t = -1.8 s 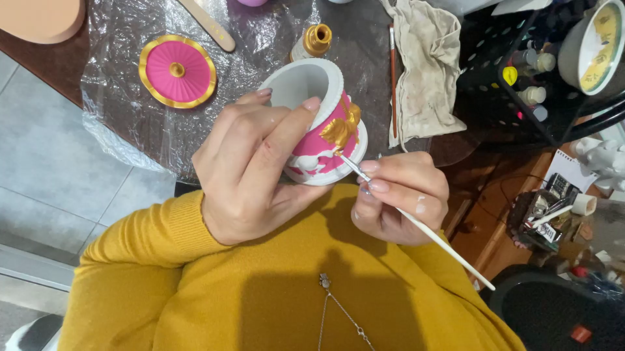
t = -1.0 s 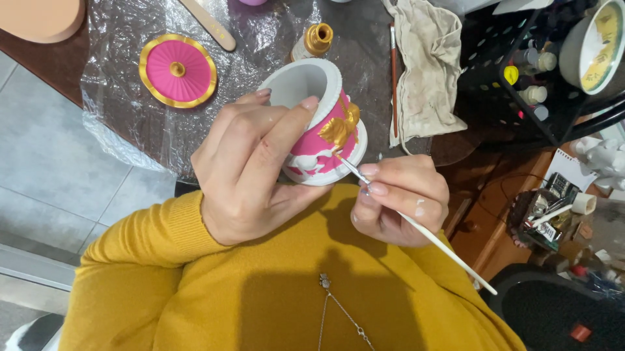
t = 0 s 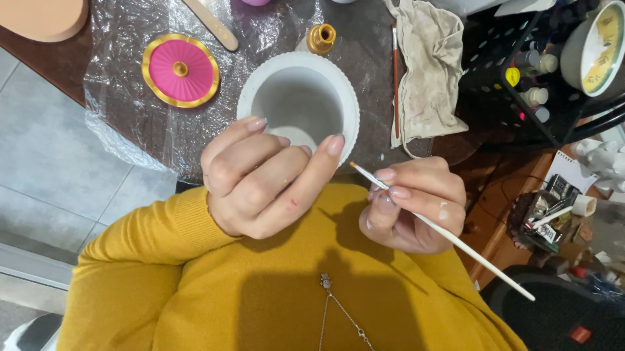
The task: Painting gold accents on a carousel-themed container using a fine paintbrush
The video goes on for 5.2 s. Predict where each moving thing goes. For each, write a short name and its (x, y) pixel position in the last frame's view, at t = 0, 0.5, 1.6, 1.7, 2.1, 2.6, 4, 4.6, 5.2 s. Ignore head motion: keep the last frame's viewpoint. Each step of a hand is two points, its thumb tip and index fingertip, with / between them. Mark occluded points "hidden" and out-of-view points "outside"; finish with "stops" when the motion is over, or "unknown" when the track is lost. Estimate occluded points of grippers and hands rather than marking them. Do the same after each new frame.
pink and white carousel container: (299, 112) (296, 115) (297, 117) (296, 116) (296, 116) (299, 119) (323, 155) (319, 150) (316, 150)
fine white paintbrush: (441, 231) (431, 228) (429, 229) (428, 229) (431, 228) (434, 229) (484, 176) (465, 187) (458, 185)
left hand: (319, 145)/(336, 145) (318, 154)/(338, 153) (321, 160)/(337, 157) (320, 159)/(336, 155) (317, 161)/(335, 156) (322, 163)/(338, 162) (347, 194)/(321, 106) (346, 189)/(316, 99) (345, 187)/(315, 103)
right hand: (391, 192)/(399, 195) (377, 191)/(393, 192) (375, 193)/(390, 194) (374, 192)/(388, 195) (377, 193)/(389, 195) (380, 193)/(393, 194) (432, 173)/(434, 164) (390, 172)/(380, 162) (383, 163)/(375, 160)

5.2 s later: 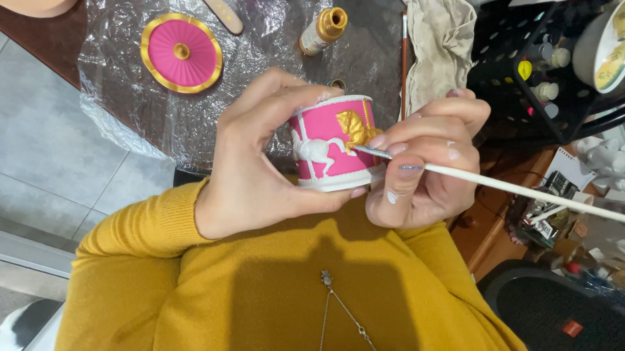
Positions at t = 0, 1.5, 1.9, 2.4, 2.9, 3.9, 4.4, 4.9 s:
pink and white carousel container: (334, 142) (333, 141) (335, 141) (335, 141) (334, 142) (339, 138) (313, 108) (304, 119)
fine white paintbrush: (487, 181) (485, 190) (488, 196) (490, 195) (495, 196) (520, 229) (450, 248) (440, 237)
left hand: (361, 181)/(335, 93) (363, 176)/(334, 88) (362, 177)/(339, 93) (361, 176)/(337, 93) (359, 177)/(335, 92) (355, 175)/(333, 103) (318, 149)/(325, 151) (310, 165)/(319, 171)
right hand: (411, 157)/(397, 154) (402, 162)/(404, 156) (404, 164)/(400, 158) (409, 162)/(406, 160) (419, 161)/(417, 160) (488, 214)/(464, 195) (402, 227)/(405, 208) (396, 217)/(396, 198)

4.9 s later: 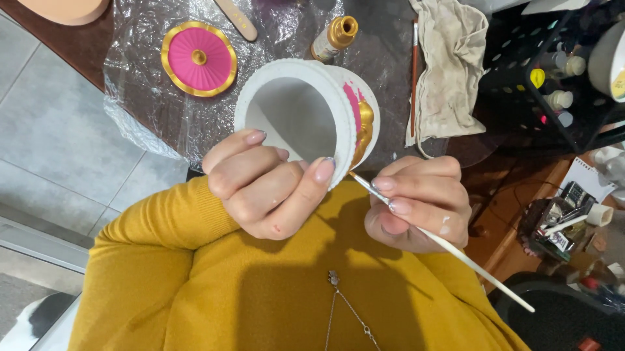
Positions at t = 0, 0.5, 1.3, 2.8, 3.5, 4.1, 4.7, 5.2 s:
pink and white carousel container: (308, 121) (307, 121) (303, 128) (313, 132) (291, 102) (292, 102) (291, 99) (292, 111)
fine white paintbrush: (440, 242) (440, 242) (448, 245) (464, 257) (407, 99) (400, 99) (458, 175) (408, 233)
left hand: (312, 166)/(321, 172) (308, 169)/(324, 172) (310, 189)/(326, 185) (326, 213)/(337, 195) (320, 125)/(295, 101) (324, 125)/(297, 99) (317, 141)/(303, 110) (305, 155)/(313, 157)
right hand: (397, 220)/(398, 202) (392, 222)/(393, 203) (398, 224)/(399, 208) (409, 237)/(409, 221) (376, 96)/(373, 98) (367, 95)/(366, 98) (401, 162)/(402, 157) (364, 205)/(379, 204)

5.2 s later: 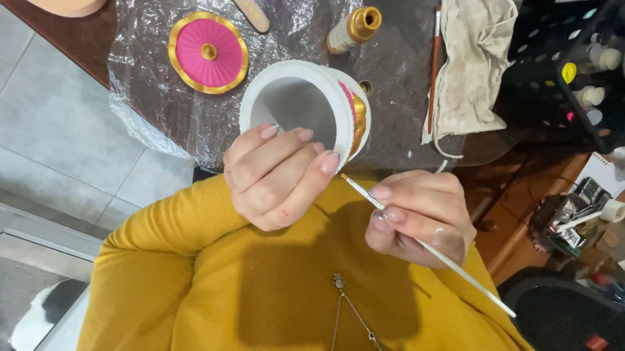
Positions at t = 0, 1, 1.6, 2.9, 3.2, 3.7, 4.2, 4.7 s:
pink and white carousel container: (306, 115) (300, 117) (302, 119) (305, 121) (303, 121) (331, 102) (375, 109) (346, 120)
fine white paintbrush: (427, 246) (413, 246) (417, 244) (423, 247) (424, 245) (461, 172) (434, 144) (608, 167)
left hand: (318, 162)/(327, 165) (322, 156)/(333, 160) (327, 158)/(334, 162) (328, 157)/(337, 166) (327, 160)/(335, 165) (353, 159)/(293, 78) (385, 172)/(357, 96) (347, 163)/(334, 160)
right hand: (380, 215)/(396, 214) (370, 207)/(381, 210) (376, 206)/(385, 209) (376, 211)/(391, 212) (379, 209)/(391, 209) (446, 161)/(453, 149) (370, 177)/(441, 108) (566, 177)/(521, 169)

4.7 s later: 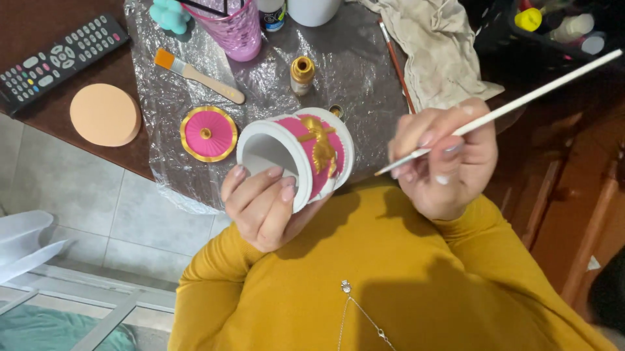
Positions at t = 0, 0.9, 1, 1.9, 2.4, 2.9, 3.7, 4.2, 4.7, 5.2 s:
pink and white carousel container: (297, 157) (291, 165) (292, 165) (298, 166) (298, 167) (299, 167) (273, 176) (283, 180) (290, 206) (278, 225)
fine white paintbrush: (498, 113) (450, 140) (451, 141) (456, 151) (454, 156) (455, 168) (390, 111) (365, 120) (421, 134) (372, 176)
left hand: (323, 187)/(287, 192) (287, 198)/(295, 201) (287, 199)/(295, 201) (291, 201)/(303, 205) (295, 199)/(304, 205) (296, 200)/(305, 205) (284, 209)/(238, 161) (293, 213)/(258, 158) (289, 242)/(265, 170) (288, 264)/(264, 184)
right hand: (448, 141)/(433, 144) (389, 154)/(373, 154) (391, 155)/(374, 156) (398, 167)/(377, 165) (398, 168)/(381, 167) (395, 179)/(375, 178) (362, 119)/(358, 119) (347, 124)/(345, 122) (384, 154)/(394, 145) (321, 209)/(319, 205)

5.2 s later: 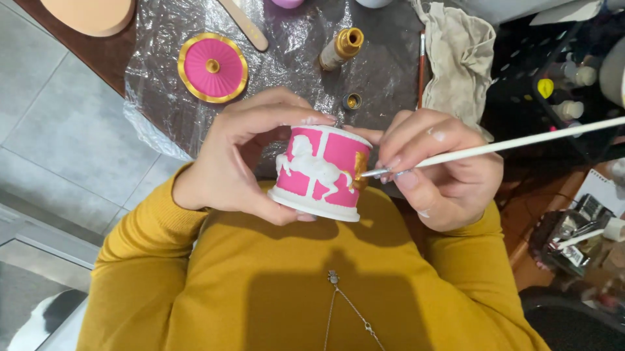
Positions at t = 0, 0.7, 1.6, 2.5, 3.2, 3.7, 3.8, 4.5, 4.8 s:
pink and white carousel container: (321, 172) (317, 171) (319, 167) (320, 166) (311, 171) (305, 173) stops
fine white paintbrush: (492, 147) (483, 159) (486, 174) (486, 188) (488, 132) (459, 117) (457, 110) (462, 116) (459, 118)
left hand: (312, 218)/(327, 122) (310, 217)/(321, 123) (309, 216)/(322, 117) (310, 211)/(324, 115) (307, 215)/(313, 120) (307, 215)/(305, 118) (308, 213)/(302, 116) stops
right hand: (402, 166)/(399, 162) (387, 172)/(383, 171) (392, 184)/(388, 177) (390, 181)/(389, 179) (436, 141)/(431, 142) (405, 151)/(410, 141) (409, 147)/(414, 134) (409, 147)/(419, 140) (408, 148)/(415, 139)

